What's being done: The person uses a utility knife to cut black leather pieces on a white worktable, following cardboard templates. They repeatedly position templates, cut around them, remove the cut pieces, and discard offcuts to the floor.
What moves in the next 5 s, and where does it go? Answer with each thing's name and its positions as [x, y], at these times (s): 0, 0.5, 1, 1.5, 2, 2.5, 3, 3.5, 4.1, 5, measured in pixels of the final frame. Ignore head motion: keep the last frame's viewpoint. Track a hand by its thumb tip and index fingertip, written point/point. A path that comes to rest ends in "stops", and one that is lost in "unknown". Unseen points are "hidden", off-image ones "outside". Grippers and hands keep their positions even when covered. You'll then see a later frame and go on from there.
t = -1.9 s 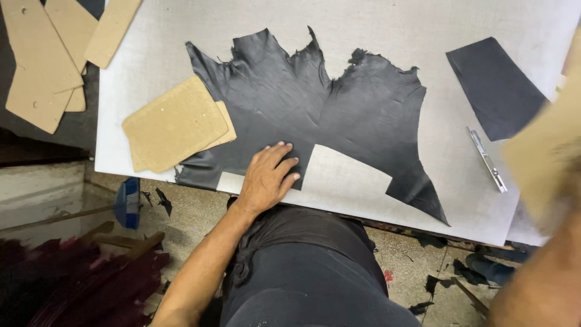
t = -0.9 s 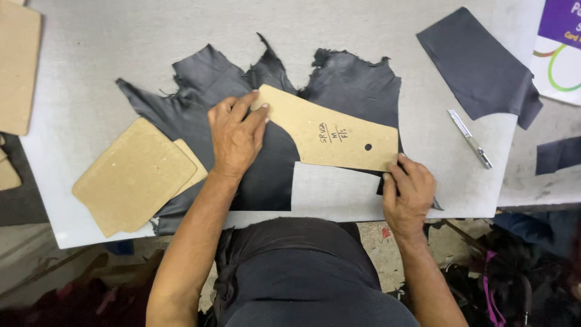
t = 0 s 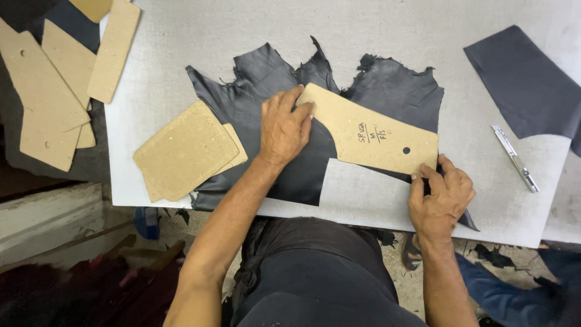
curved cardboard template with handwriting: [370, 136] [373, 137] [380, 143] [383, 144] [373, 135] [367, 125] [347, 125] [362, 135] [396, 155] [357, 141]
large ragged black leather hide: [309, 150] [281, 129] [280, 132] [280, 127] [261, 121] stops
silver utility knife: [515, 159] [515, 159] [515, 159] [515, 159] [515, 159] [515, 159] [496, 137] [413, 114] [305, 75] [340, 101]
left hand: [314, 119]/[314, 103] [364, 148]/[343, 108] [370, 153]/[352, 116] [363, 153]/[344, 115] [360, 144]/[344, 106] [336, 137]/[330, 94] [322, 137]/[312, 93] [350, 155]/[327, 105] [386, 177]/[367, 126] [357, 166]/[326, 111]
right hand: [417, 175]/[423, 164] [343, 90]/[349, 81] [353, 101]/[358, 91] [346, 104]/[349, 95] [411, 84]/[415, 69] [416, 173]/[420, 163] [465, 158]/[476, 144] [435, 124]/[430, 107] [360, 106]/[341, 104] [384, 138]/[369, 115]

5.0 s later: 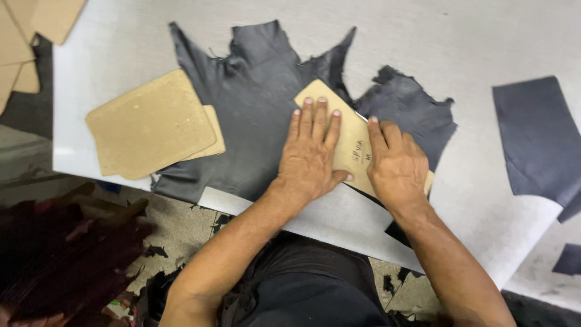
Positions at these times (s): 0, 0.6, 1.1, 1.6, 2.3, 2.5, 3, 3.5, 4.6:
curved cardboard template with handwriting: [359, 150] [357, 139] [373, 144] [399, 161] [401, 165] [402, 165] [387, 158] [377, 153] [409, 79]
large ragged black leather hide: [259, 118] [259, 118] [259, 118] [259, 118] [259, 118] [259, 118] [259, 118] [259, 118] [233, 103]
silver utility knife: [365, 120] [447, 190] [419, 262] [395, 231] [351, 151] [358, 181] [383, 190] [429, 275] [316, 143]
small black leather scrap: hidden hidden hidden [431, 232] [431, 232] [431, 232] [409, 264] [391, 290] hidden
left hand: [352, 176]/[334, 110] [378, 182]/[406, 159] [398, 189]/[427, 166] [375, 128]/[376, 123] [374, 125]/[387, 132] [370, 119]/[389, 128] [359, 147]/[390, 132] [322, 154]/[354, 115] [304, 106]/[297, 78]
right hand: [386, 153]/[377, 126] [413, 192]/[423, 171] [399, 272]/[407, 253] [408, 259]/[401, 235] [374, 178]/[370, 159] [368, 210]/[371, 191] [400, 210]/[385, 191] [434, 263]/[416, 241] [323, 158]/[314, 142]

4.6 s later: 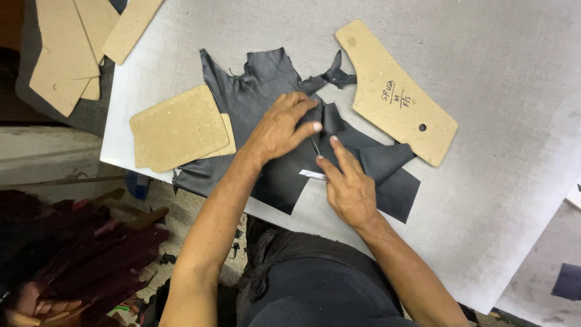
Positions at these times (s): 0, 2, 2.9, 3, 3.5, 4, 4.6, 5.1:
curved cardboard template with handwriting: [396, 95] [396, 95] [148, 294] outside outside hidden hidden hidden
large ragged black leather hide: [254, 118] [247, 148] [247, 148] [247, 148] [247, 148] [247, 148] [269, 122] [258, 132]
silver utility knife: [318, 150] hidden hidden [297, 168] [248, 240] [348, 168] [460, 150] [352, 115]
wide rounded cardboard template: [179, 128] [179, 128] [179, 128] [179, 128] [179, 128] [179, 128] [155, 67] [161, 56]
rectangular cardboard template with a hole: [229, 138] [229, 138] [229, 138] [229, 138] [229, 138] [229, 138] [201, 68] [204, 55]
ragged black leather offcut: hidden hidden hidden hidden hidden [402, 84] [421, 132] [398, 147]
left hand: [319, 127]/[314, 102] [378, 86]/[428, 42] [169, 292]/[159, 293] outside [177, 295]/[168, 301] [224, 206]/[216, 189] [208, 90]/[203, 65] [336, 102]/[336, 59]
right hand: [334, 175]/[326, 159] [541, 83]/[539, 80] [313, 162]/[312, 157] [300, 172]/[298, 168] [273, 232]/[265, 225] [356, 168]/[361, 155] [444, 159]/[466, 163] [360, 137]/[370, 121]

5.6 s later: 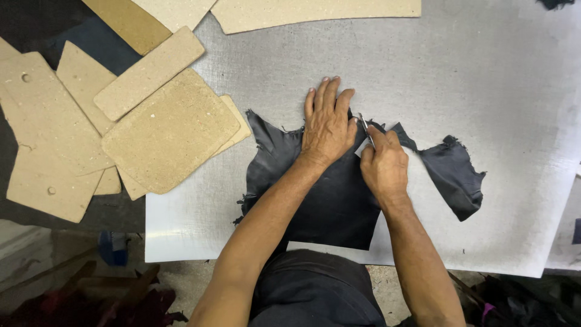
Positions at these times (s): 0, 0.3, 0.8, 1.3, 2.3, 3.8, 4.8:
large ragged black leather hide: [322, 186] [321, 187] [334, 191] [450, 207] [381, 182] [377, 150] [343, 152]
silver utility knife: [368, 132] [376, 159] [475, 266] [422, 298] [549, 184] stops
ragged black leather offcut: [451, 174] [451, 174] [458, 221] hidden hidden hidden hidden
left hand: [355, 120]/[349, 90] [358, 123]/[350, 98] [349, 113]/[345, 102] [475, 120]/[466, 116] [269, 240]/[260, 242] [229, 156]/[219, 161] [222, 222]/[214, 230]
right hand: [371, 145]/[371, 127] [383, 178]/[378, 159] [493, 278]/[490, 282] [420, 307]/[423, 291] [358, 123]/[354, 99] [405, 178]/[408, 183] [341, 209]/[342, 195]

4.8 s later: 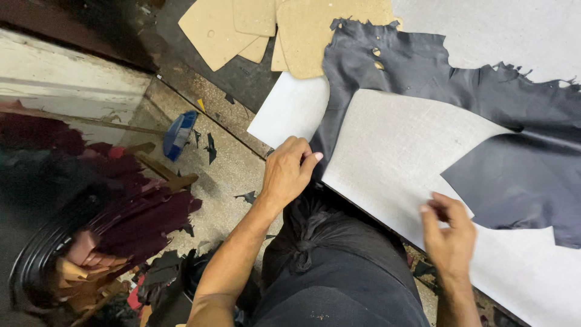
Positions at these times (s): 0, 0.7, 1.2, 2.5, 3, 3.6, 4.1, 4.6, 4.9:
large ragged black leather hide: [513, 136] [548, 156] [536, 177] [523, 173] [440, 146] [449, 155] [422, 167] [443, 156] [456, 149]
left hand: [317, 156]/[305, 160] [385, 187]/[374, 189] [386, 112]/[378, 89] [405, 173]/[390, 149] [405, 165]/[393, 162] [402, 164]/[392, 162] [396, 156]/[386, 150] [376, 159]/[369, 144] [381, 159]/[373, 144]
right hand: [425, 209]/[433, 198] [537, 255]/[561, 246] [492, 292]/[516, 292] [564, 188]/outside outside outside outside unknown

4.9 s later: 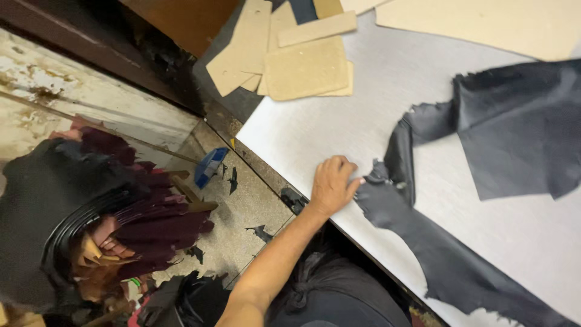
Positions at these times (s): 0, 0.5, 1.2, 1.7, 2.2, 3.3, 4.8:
silver utility knife: outside [525, 282] [426, 262] [427, 308] outside outside outside
wide rounded cardboard template: [306, 68] [315, 73] [322, 117] [344, 84] [364, 108] stops
rectangular cardboard template with a hole: [345, 85] [353, 89] [364, 137] [335, 138] stops
narrow cardboard strip template: [317, 29] [317, 29] [317, 29] [317, 29] hidden [414, 206] [463, 256]
left hand: [362, 182]/[355, 167] [325, 117]/[324, 74] [334, 154]/[335, 123] [345, 95]/[347, 88] unknown
right hand: [383, 202]/[381, 202] [383, 210]/[379, 207] [438, 298]/[447, 288] outside/[436, 325] outside outside outside

